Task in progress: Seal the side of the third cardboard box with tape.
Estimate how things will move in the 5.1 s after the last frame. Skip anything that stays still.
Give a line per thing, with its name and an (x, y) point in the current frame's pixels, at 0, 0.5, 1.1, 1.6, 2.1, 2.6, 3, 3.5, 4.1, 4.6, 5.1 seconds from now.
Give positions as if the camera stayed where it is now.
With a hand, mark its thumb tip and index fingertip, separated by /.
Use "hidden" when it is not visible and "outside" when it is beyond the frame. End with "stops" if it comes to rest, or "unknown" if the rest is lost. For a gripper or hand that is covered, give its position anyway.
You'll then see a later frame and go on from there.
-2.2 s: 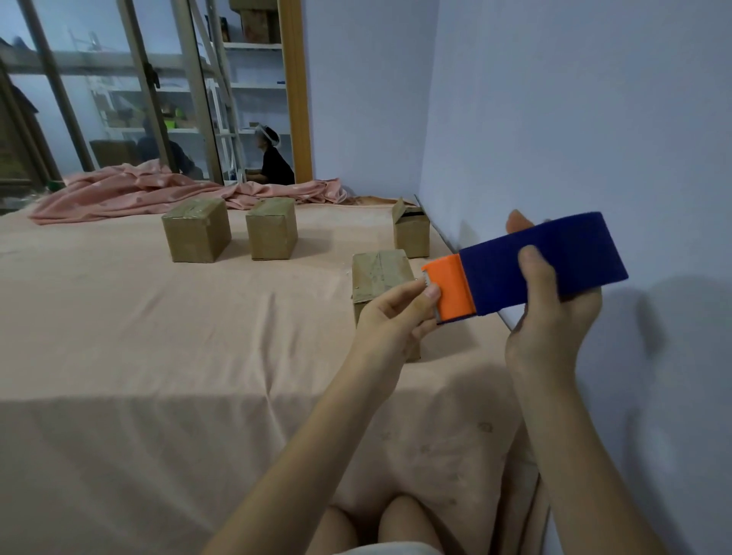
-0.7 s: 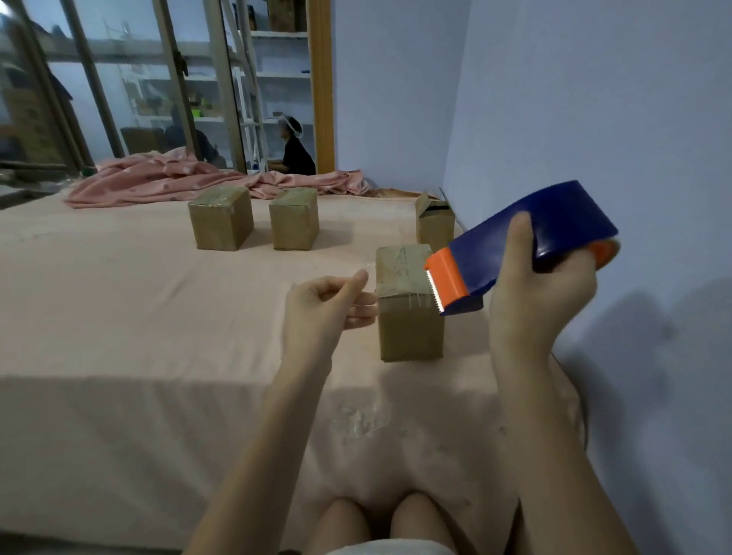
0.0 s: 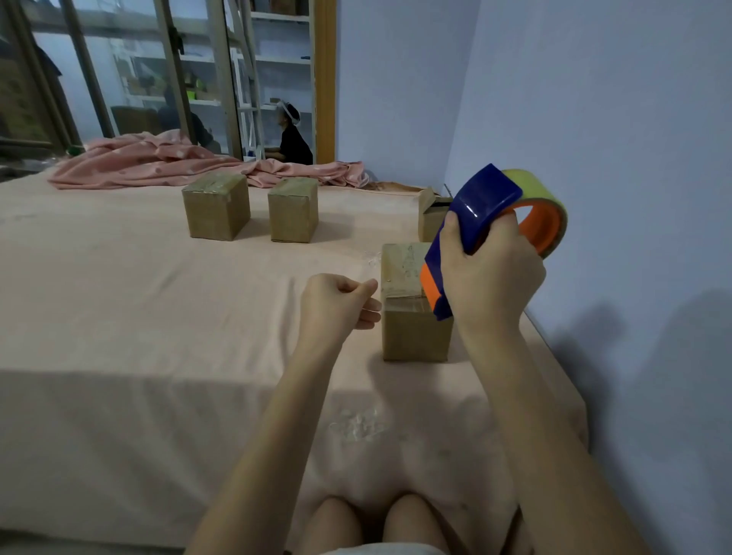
blue and orange tape dispenser: (489, 229) (482, 230) (488, 232) (492, 233) (515, 265) (522, 251) (471, 280) (432, 304) (446, 275) (496, 251) (459, 260)
small taped cardboard box: (413, 303) (413, 303) (413, 303) (418, 302) (420, 302) (420, 299) (396, 297) (354, 296) stops
left hand: (370, 280)/(373, 297) (377, 290)/(380, 312) (389, 330)/(368, 289) (435, 320)/(418, 273) (412, 350)/(415, 319) (417, 349)/(417, 316) (365, 344)/(373, 313) (359, 321)/(363, 273) (365, 328)/(362, 301) (368, 320)/(362, 293) (361, 331)/(365, 294)
right hand: (452, 213)/(478, 208) (446, 214)/(476, 206) (454, 211)/(479, 209) (459, 209)/(481, 210) (523, 236)/(542, 240) (534, 222)/(543, 226) (489, 263)/(496, 269) (452, 294)/(454, 301) (471, 251)/(482, 259) (503, 216)/(515, 229) (445, 232)/(457, 240)

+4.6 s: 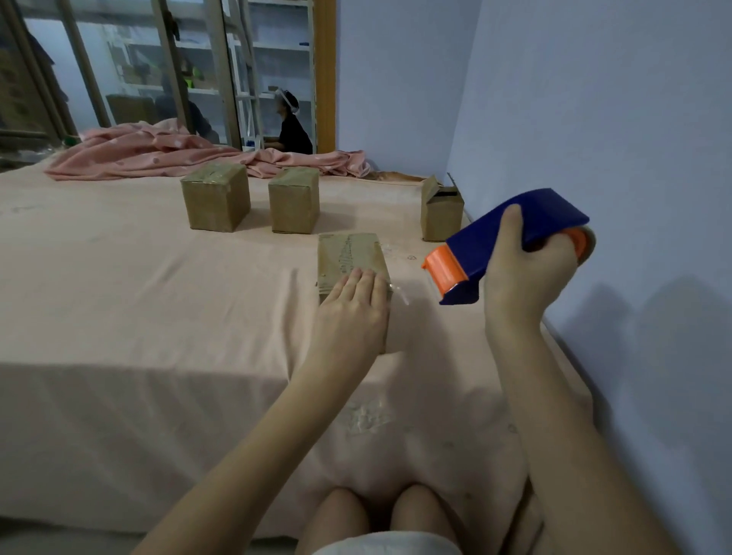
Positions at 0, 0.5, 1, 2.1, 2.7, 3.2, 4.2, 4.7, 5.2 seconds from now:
blue and orange tape dispenser: (507, 241) (468, 251) (487, 262) (484, 317) (503, 317) stops
small taped cardboard box: (353, 291) (355, 291) (350, 288) (395, 293) (401, 299) (406, 308) (404, 304) stops
left hand: (373, 312)/(367, 285) (366, 324)/(370, 286) (367, 331)/(368, 287) (407, 317)/(423, 276) (349, 302)/(351, 275) (368, 315)/(370, 290) (389, 292)/(368, 290) (398, 307)/(373, 290) (378, 302)/(374, 300)
right hand: (513, 206)/(526, 219) (452, 222)/(464, 230) (467, 241)/(478, 253) (494, 356)/(484, 330) (450, 310)/(436, 284) (444, 323)/(442, 300) (430, 292)/(430, 304) (410, 312)/(441, 286) (424, 305)/(434, 286)

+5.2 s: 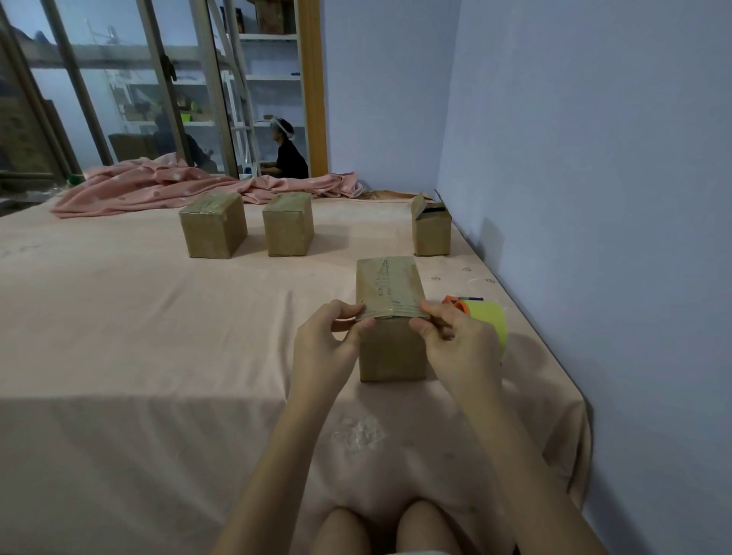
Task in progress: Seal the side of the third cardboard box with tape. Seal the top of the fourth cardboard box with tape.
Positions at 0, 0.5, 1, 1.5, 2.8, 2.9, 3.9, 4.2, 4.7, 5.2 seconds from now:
small taped cardboard box: (391, 318) (393, 325) (379, 320) (360, 234) (361, 177) (361, 173) (352, 215) stops
cardboard box with torn flap: (431, 227) (431, 227) (431, 227) (431, 227) (431, 227) (431, 227) (423, 223) (435, 195) (391, 195) (380, 266)
left hand: (366, 319)/(363, 317) (352, 314)/(358, 297) (425, 333)/(337, 311) (392, 254)/(326, 236) (382, 227)/(324, 208) (376, 218)/(322, 199) (371, 249)/(373, 239) (361, 220)/(360, 209) (346, 188)/(332, 200) (326, 224)/(337, 222)
right hand: (411, 319)/(420, 300) (435, 310)/(428, 297) (427, 323)/(408, 316) (413, 260)/(419, 260) (420, 236)/(452, 218) (416, 235)/(446, 212) (402, 224)/(439, 211) (414, 188)/(456, 174) (402, 189)/(420, 159) (415, 266)/(410, 212)

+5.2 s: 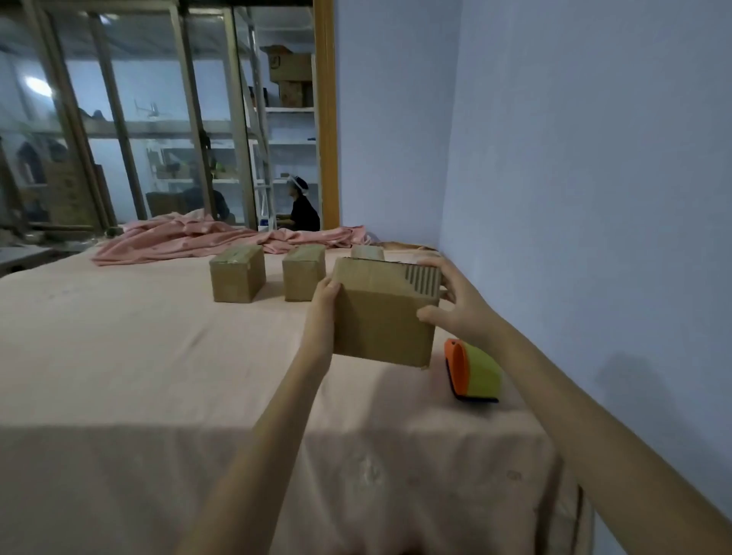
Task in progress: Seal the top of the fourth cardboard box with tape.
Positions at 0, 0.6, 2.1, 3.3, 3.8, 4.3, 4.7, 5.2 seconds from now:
blue and orange tape dispenser: (472, 371) (472, 371) (478, 373) (452, 287) (440, 295) (439, 306) (447, 295) (481, 274)
cardboard box with torn flap: (385, 311) (390, 364) (401, 363) stops
left hand: (341, 277)/(350, 275) (345, 349)/(344, 320) (374, 344)/(375, 347) (383, 301)/(400, 320) (377, 303)/(385, 315) (383, 306)/(388, 322) (382, 307)/(378, 330) (383, 311)/(378, 334)
right hand: (415, 312)/(410, 267) (408, 363)/(401, 324) (471, 404)/(476, 385) (486, 274)/(479, 274) (474, 280)/(461, 282) (450, 285)/(450, 283) (456, 277)/(463, 281) (484, 248)/(499, 249)

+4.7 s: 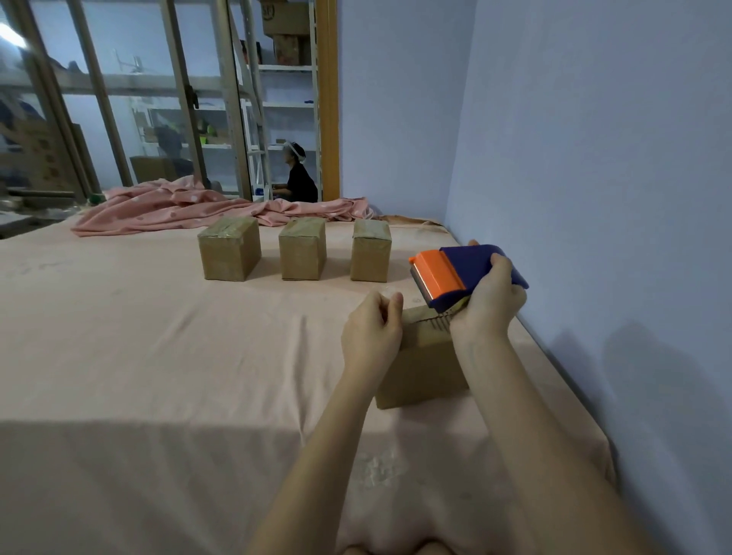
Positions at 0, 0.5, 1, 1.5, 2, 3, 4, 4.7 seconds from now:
blue and orange tape dispenser: (467, 275) (509, 252) (475, 266) (459, 269) (450, 269) (446, 273) stops
left hand: (394, 289)/(389, 315) (396, 294)/(390, 321) (376, 288)/(380, 313) (376, 291)/(375, 315) (367, 304)/(365, 330) (375, 311)/(367, 336) (362, 319)/(367, 344) (357, 359)/(359, 363)
right hand: (482, 257)/(488, 260) (521, 223)/(539, 225) (454, 247)/(483, 238) (428, 258)/(460, 244) (414, 256)/(442, 243) (415, 262)/(446, 247) (420, 263)/(451, 250) (423, 261)/(453, 248)

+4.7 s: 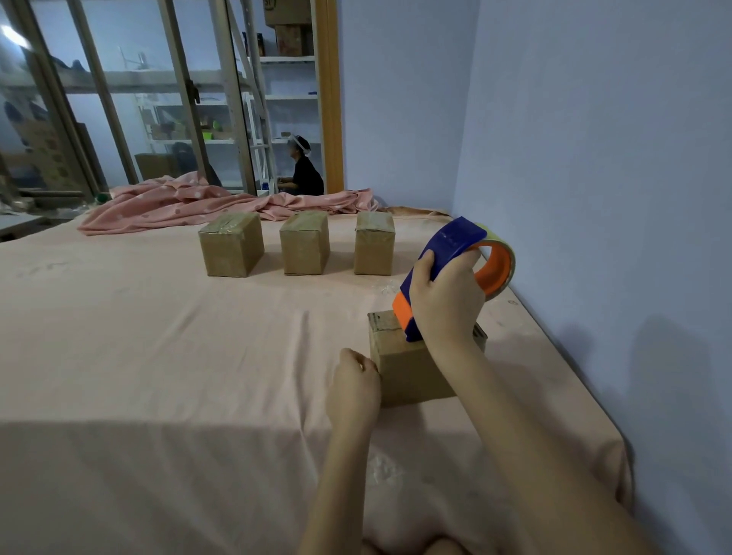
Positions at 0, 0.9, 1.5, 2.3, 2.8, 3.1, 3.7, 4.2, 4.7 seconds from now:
blue and orange tape dispenser: (453, 271) (459, 278) (478, 288) (511, 284) (497, 281) (495, 281) (510, 289) (511, 288) (502, 297)
cardboard box with torn flap: (419, 359) (421, 370) (425, 362) (395, 358) (383, 358) (377, 358) stops
left hand: (358, 358)/(361, 362) (392, 333)/(394, 305) (419, 353)/(391, 306) (387, 356)/(365, 304) (418, 360)/(396, 302) (450, 361)/(425, 293) (445, 351)/(423, 298) stops
right hand: (425, 256)/(457, 242) (421, 266)/(457, 252) (479, 259)/(498, 259) (484, 266)/(519, 255) (463, 270)/(503, 253) (461, 270)/(500, 254) (506, 265)/(523, 265) (517, 259)/(516, 260) (495, 270)/(510, 272)

